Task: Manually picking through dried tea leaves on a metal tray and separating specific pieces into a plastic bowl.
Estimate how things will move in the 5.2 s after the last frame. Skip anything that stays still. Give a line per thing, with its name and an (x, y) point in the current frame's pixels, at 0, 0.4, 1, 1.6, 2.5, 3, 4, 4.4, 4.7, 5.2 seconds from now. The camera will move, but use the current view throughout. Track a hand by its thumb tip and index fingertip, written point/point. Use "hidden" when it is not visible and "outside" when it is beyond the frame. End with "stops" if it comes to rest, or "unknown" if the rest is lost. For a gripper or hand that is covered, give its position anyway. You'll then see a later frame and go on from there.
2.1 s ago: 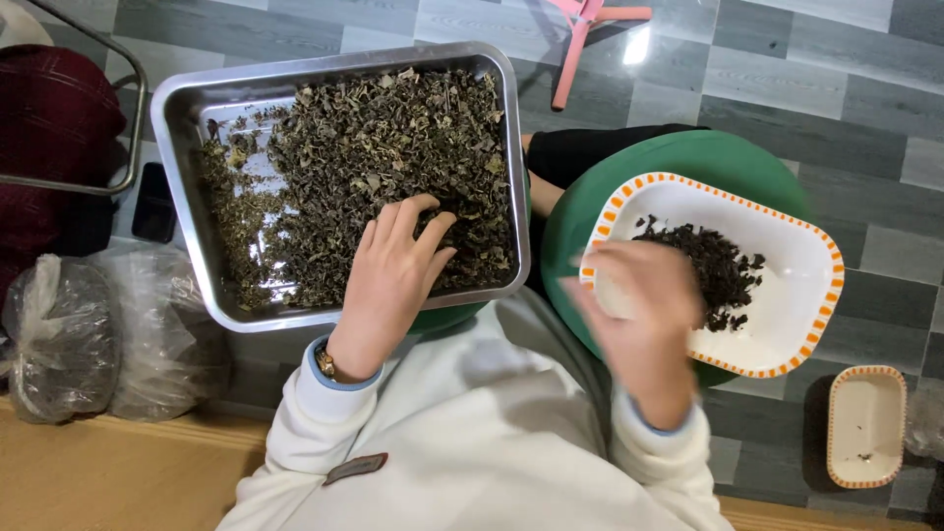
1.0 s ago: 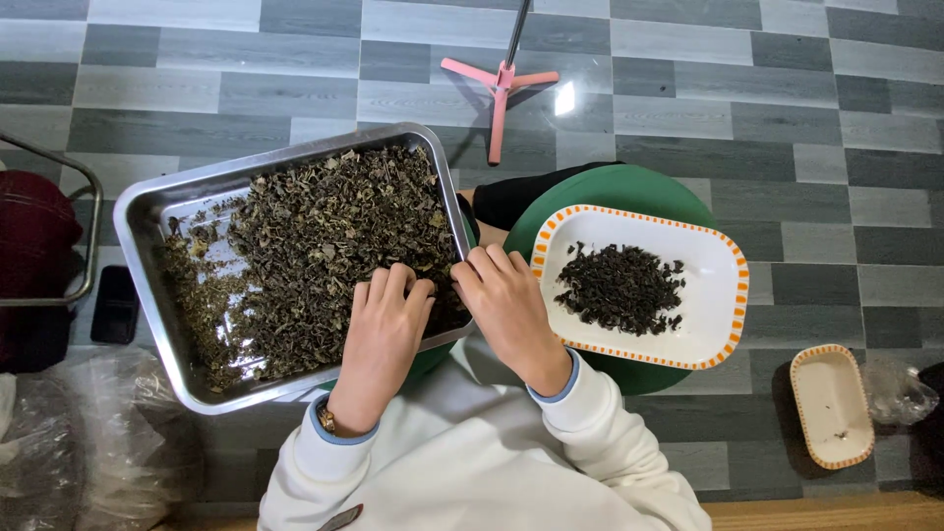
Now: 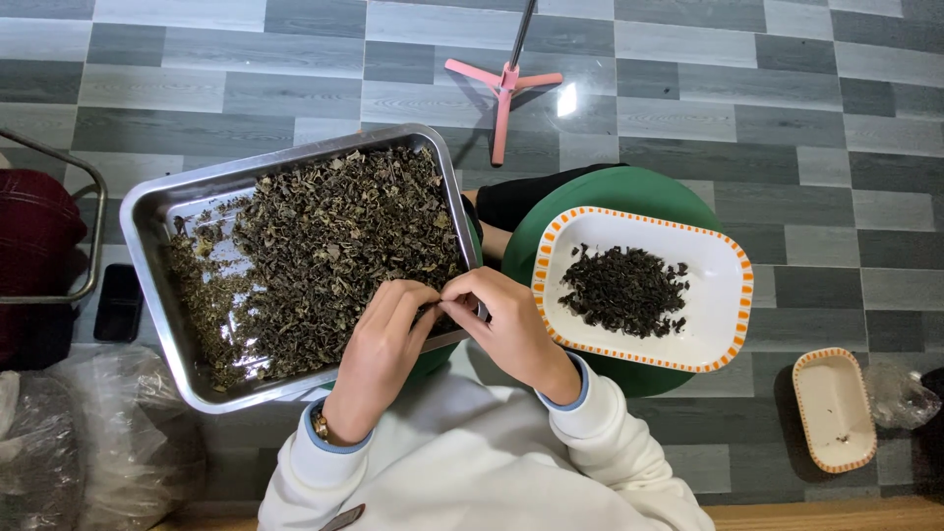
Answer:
left hand: (434, 304)/(440, 299) (450, 315)/(448, 308) (427, 310)/(420, 275) (462, 303)/(450, 295) (443, 299)/(447, 305) (450, 302)/(447, 302) (390, 295)/(409, 304) (396, 294)/(413, 305) (395, 302)/(404, 309) (376, 301)/(362, 250)
right hand: (443, 296)/(445, 306) (464, 306)/(463, 314) (648, 286)/(657, 285) (622, 286)/(632, 285) (612, 287)/(622, 288) (599, 293)/(607, 292) (504, 310)/(503, 311) (430, 294)/(414, 284) (400, 294)/(401, 304) (636, 284)/(634, 278)

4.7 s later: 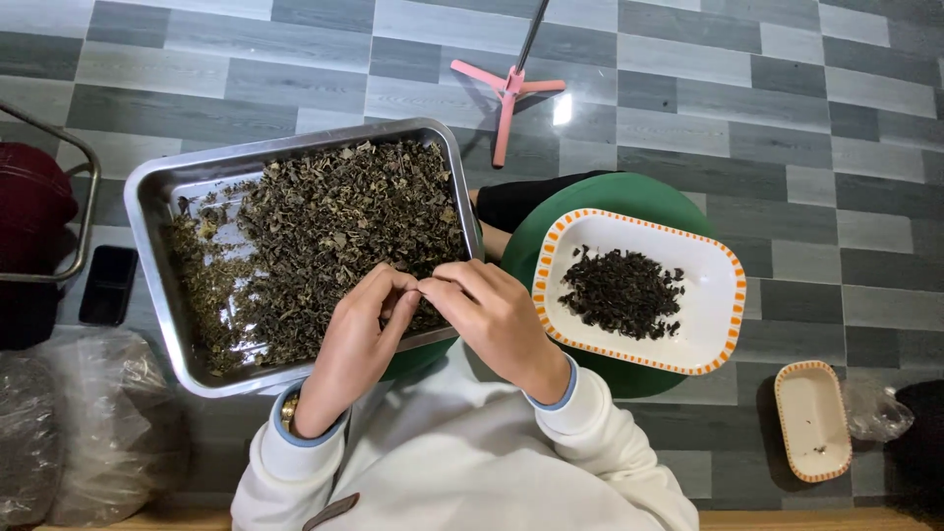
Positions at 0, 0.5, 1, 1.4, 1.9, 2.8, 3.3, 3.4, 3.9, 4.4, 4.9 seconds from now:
left hand: (412, 289)/(420, 296) (390, 288)/(379, 236) (374, 283)/(375, 263) (373, 282)/(380, 269) (350, 280)/(351, 254) (371, 270)/(365, 262) (371, 268)/(367, 271) (372, 268)/(367, 272) (378, 283)/(376, 283) (399, 291)/(399, 286) (408, 287)/(415, 284)
right hand: (422, 279)/(423, 290) (649, 281)/(648, 275) (628, 293)/(634, 276) (584, 300)/(586, 280) (482, 312)/(479, 296) (384, 268)/(379, 261) (390, 260)/(390, 262) (394, 259)/(392, 263) (413, 270)/(415, 272) (409, 286)/(410, 281) (422, 289)/(409, 283)

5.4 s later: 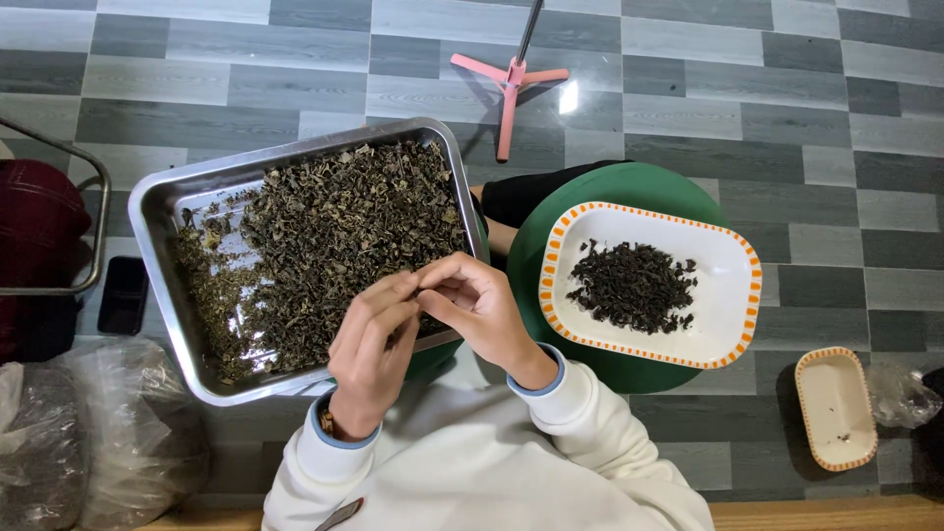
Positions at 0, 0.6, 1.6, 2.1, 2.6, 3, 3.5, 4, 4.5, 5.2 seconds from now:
left hand: (418, 290)/(419, 298) (451, 322)/(462, 311) (336, 305)/(325, 294) (398, 318)/(353, 267) (387, 304)/(358, 244) (376, 296)/(347, 249) (364, 295)/(352, 252) (347, 289)/(337, 251) (378, 284)/(365, 265) (365, 285)/(358, 279)
right hand: (422, 296)/(422, 285) (466, 311)/(477, 305) (527, 290)/(530, 293) (412, 300)/(401, 258) (400, 291)/(380, 256) (392, 285)/(372, 258) (391, 285)/(374, 258) (402, 276)/(386, 254) (393, 288)/(379, 267) (401, 257)/(391, 251)

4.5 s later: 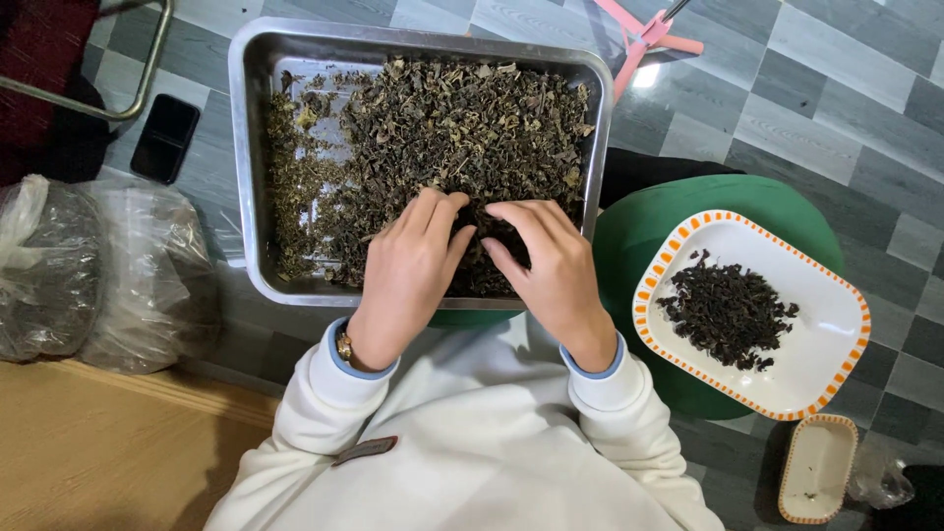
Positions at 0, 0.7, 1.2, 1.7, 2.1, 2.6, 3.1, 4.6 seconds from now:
left hand: (471, 224)/(465, 199) (455, 221)/(449, 212) (470, 223)/(466, 211) (495, 219)/(502, 217) (480, 222)/(503, 226) (473, 226)/(495, 220) (484, 225)/(500, 218) (512, 253)/(512, 240)
right hand: (487, 235)/(486, 208) (506, 203)/(500, 193) (507, 204)/(506, 202) (517, 214)/(515, 220) (519, 227)/(517, 229) (529, 224)/(526, 221) (524, 233)/(522, 234) (592, 258)/(592, 259)

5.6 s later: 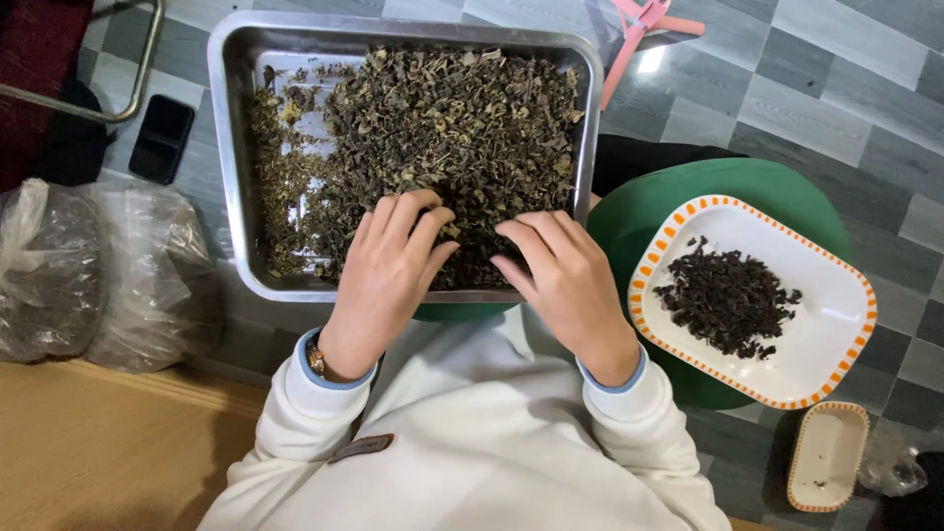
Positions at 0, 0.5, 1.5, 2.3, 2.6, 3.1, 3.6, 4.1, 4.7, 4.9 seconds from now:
left hand: (457, 238)/(448, 217) (476, 232)/(470, 228) (480, 228)/(480, 225) (498, 252)/(504, 250) (507, 252)/(516, 245) (504, 245)/(508, 237) (497, 239)/(501, 231) (500, 241)/(502, 231) (499, 239)/(501, 232) (508, 250)/(510, 242)
right hand: (496, 250)/(499, 228) (509, 250)/(515, 233) (522, 238)/(524, 238) (526, 240)/(526, 239) (524, 245)/(523, 245) (516, 246)/(519, 241) (512, 248)/(518, 239) (518, 245)/(519, 242) stops

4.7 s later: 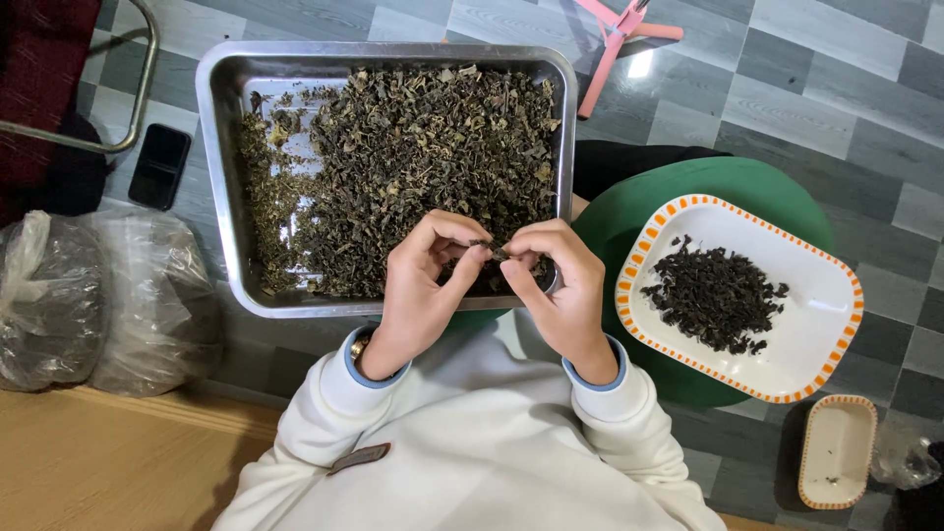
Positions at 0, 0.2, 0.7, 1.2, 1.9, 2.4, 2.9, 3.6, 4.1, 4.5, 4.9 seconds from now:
left hand: (479, 244)/(481, 238) (489, 255)/(491, 247) (499, 274)/(501, 254) (434, 246)/(429, 230) (393, 166)/(399, 157) (398, 163)/(403, 159) (402, 168)/(404, 159) (408, 181)/(413, 175) (461, 250)/(473, 244) (479, 252)/(481, 254) (480, 260)/(474, 264)
right hand: (503, 255)/(505, 251) (497, 255)/(502, 249) (513, 254)/(516, 254) (726, 285)/(747, 274) (704, 313)/(723, 298) (695, 310)/(718, 296) (698, 306)/(710, 299) (643, 301)/(654, 289) (482, 262)/(471, 223) (494, 257)/(474, 239) (495, 266)/(481, 258)

